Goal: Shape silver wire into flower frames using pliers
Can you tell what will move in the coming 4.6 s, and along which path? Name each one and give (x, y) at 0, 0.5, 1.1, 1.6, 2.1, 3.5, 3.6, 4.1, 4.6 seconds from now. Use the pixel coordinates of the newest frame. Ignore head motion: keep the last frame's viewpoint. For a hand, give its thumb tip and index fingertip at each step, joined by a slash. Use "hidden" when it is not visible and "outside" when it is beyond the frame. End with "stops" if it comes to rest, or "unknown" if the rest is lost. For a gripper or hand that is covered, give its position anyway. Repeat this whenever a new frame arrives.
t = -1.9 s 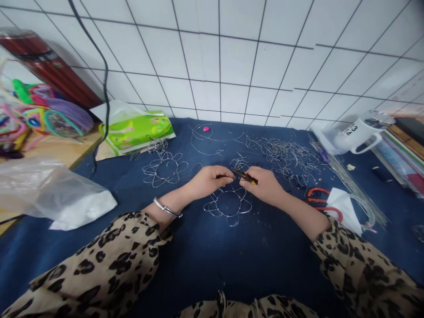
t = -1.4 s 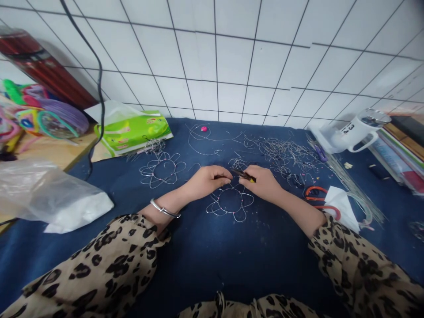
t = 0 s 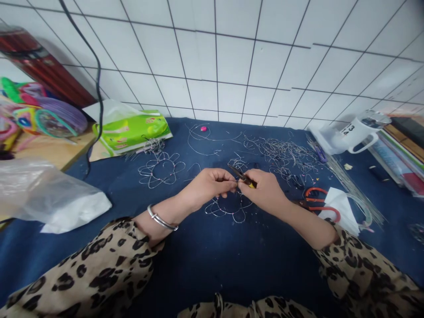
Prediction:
dark pliers with yellow-trimmed handles: (244, 178) (240, 182) (237, 182) (236, 183) (238, 182) (238, 179) stops
short piece of silver wire: (237, 181) (224, 172) (227, 174) (227, 174) (229, 174) (219, 161) (219, 161) (222, 165) (225, 168)
left hand: (237, 183)/(236, 185) (222, 165)/(218, 168) (224, 170)/(221, 174) (223, 171)/(220, 173) (224, 171)/(223, 174) (217, 158)/(215, 162) (215, 158)/(214, 161) (217, 163)/(215, 167) (223, 167)/(227, 166)
right hand: (242, 183)/(248, 188) (247, 181)/(247, 180) (246, 182)/(246, 179) (247, 181)/(249, 181) (243, 185)/(250, 186) (241, 183)/(248, 184) (244, 180)/(250, 181) stops

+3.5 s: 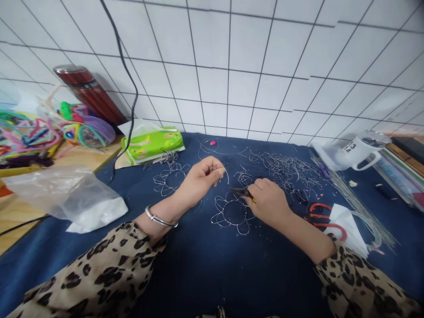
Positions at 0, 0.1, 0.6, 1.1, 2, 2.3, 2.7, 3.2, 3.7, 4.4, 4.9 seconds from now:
short piece of silver wire: (227, 174) (227, 174) (229, 178) (231, 181) (228, 181) (229, 181) (229, 181) (231, 184) (231, 187) stops
left hand: (225, 171)/(223, 175) (224, 171)/(222, 174) (225, 176)/(223, 179) (230, 179)/(234, 178) (227, 174)/(228, 178) (228, 175)/(227, 181) (227, 175)/(227, 181) (231, 178)/(233, 182) (230, 179)/(232, 186) (231, 181)/(233, 188) (232, 182)/(233, 189)

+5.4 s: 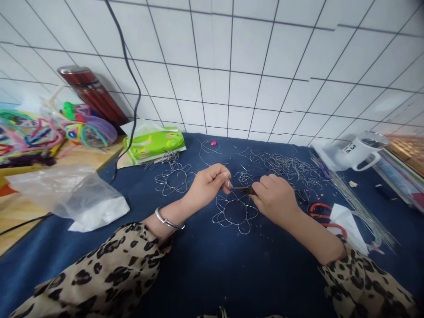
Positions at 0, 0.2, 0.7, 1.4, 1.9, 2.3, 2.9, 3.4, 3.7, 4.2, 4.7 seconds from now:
dark pliers with yellow-trimmed handles: (246, 190) (245, 190) (245, 191) (245, 191) (244, 192) (244, 192) (244, 192) (236, 206) (246, 189) (245, 192) (243, 192)
right hand: (253, 192)/(259, 193) (251, 193)/(257, 193) (253, 191)/(256, 191) (252, 192)/(258, 195) (252, 192)/(257, 196) (252, 192)/(258, 196) (253, 192)/(257, 196) (250, 198)/(252, 202) (251, 191)/(258, 193) (251, 193)/(257, 195) (256, 191)/(257, 197)

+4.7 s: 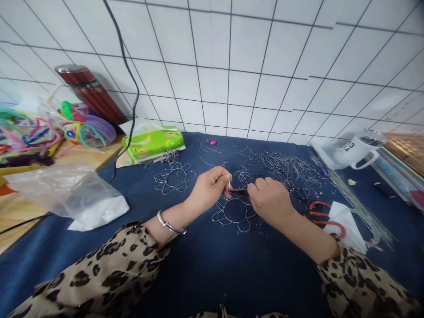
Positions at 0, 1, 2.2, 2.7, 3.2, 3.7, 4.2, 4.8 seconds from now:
right hand: (255, 190)/(256, 195) (254, 188)/(259, 191) (254, 189)/(256, 193) (253, 189)/(255, 192) (244, 192)/(248, 197) (241, 200)/(253, 206) (241, 200)/(253, 204) (241, 202)/(256, 208)

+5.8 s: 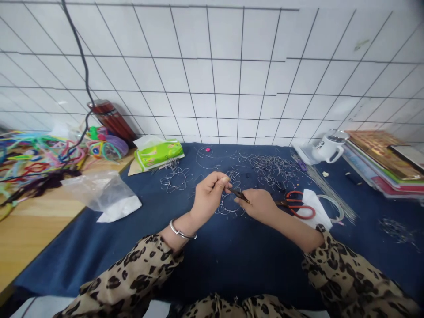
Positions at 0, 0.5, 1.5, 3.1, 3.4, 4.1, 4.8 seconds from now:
dark pliers with yellow-trimmed handles: (239, 194) (246, 212) (236, 213) (241, 214) (240, 216) (237, 215) (236, 214)
short piece of silver wire: (229, 184) (237, 199) hidden hidden hidden hidden hidden
left hand: (227, 178)/(230, 183) (235, 194)/(238, 196) unknown
right hand: (236, 200)/(245, 203) (243, 218)/(251, 221) (231, 223)/(240, 225) (235, 221)/(243, 226) (234, 223)/(241, 226) (231, 222)/(238, 223) (230, 221)/(238, 223)

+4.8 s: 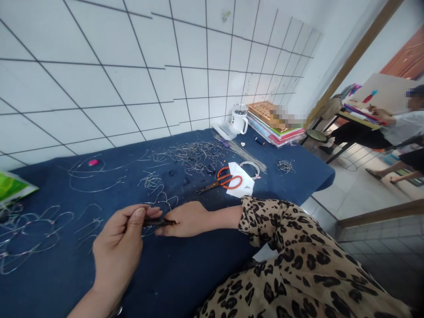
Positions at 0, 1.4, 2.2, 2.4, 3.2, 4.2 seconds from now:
dark pliers with yellow-trimmed handles: (161, 223) (160, 221) (161, 221) (161, 220) (168, 180) (142, 171)
left hand: (145, 209)/(151, 206) (134, 212)/(141, 209) (133, 212)/(142, 209) (134, 212)/(142, 208) (119, 180)/(129, 178) (131, 181)/(138, 175)
right hand: (150, 237)/(171, 229) (150, 234)/(171, 228) (152, 234)/(176, 228) (153, 233)/(174, 227) (160, 191)/(168, 194) (133, 184)/(140, 188)

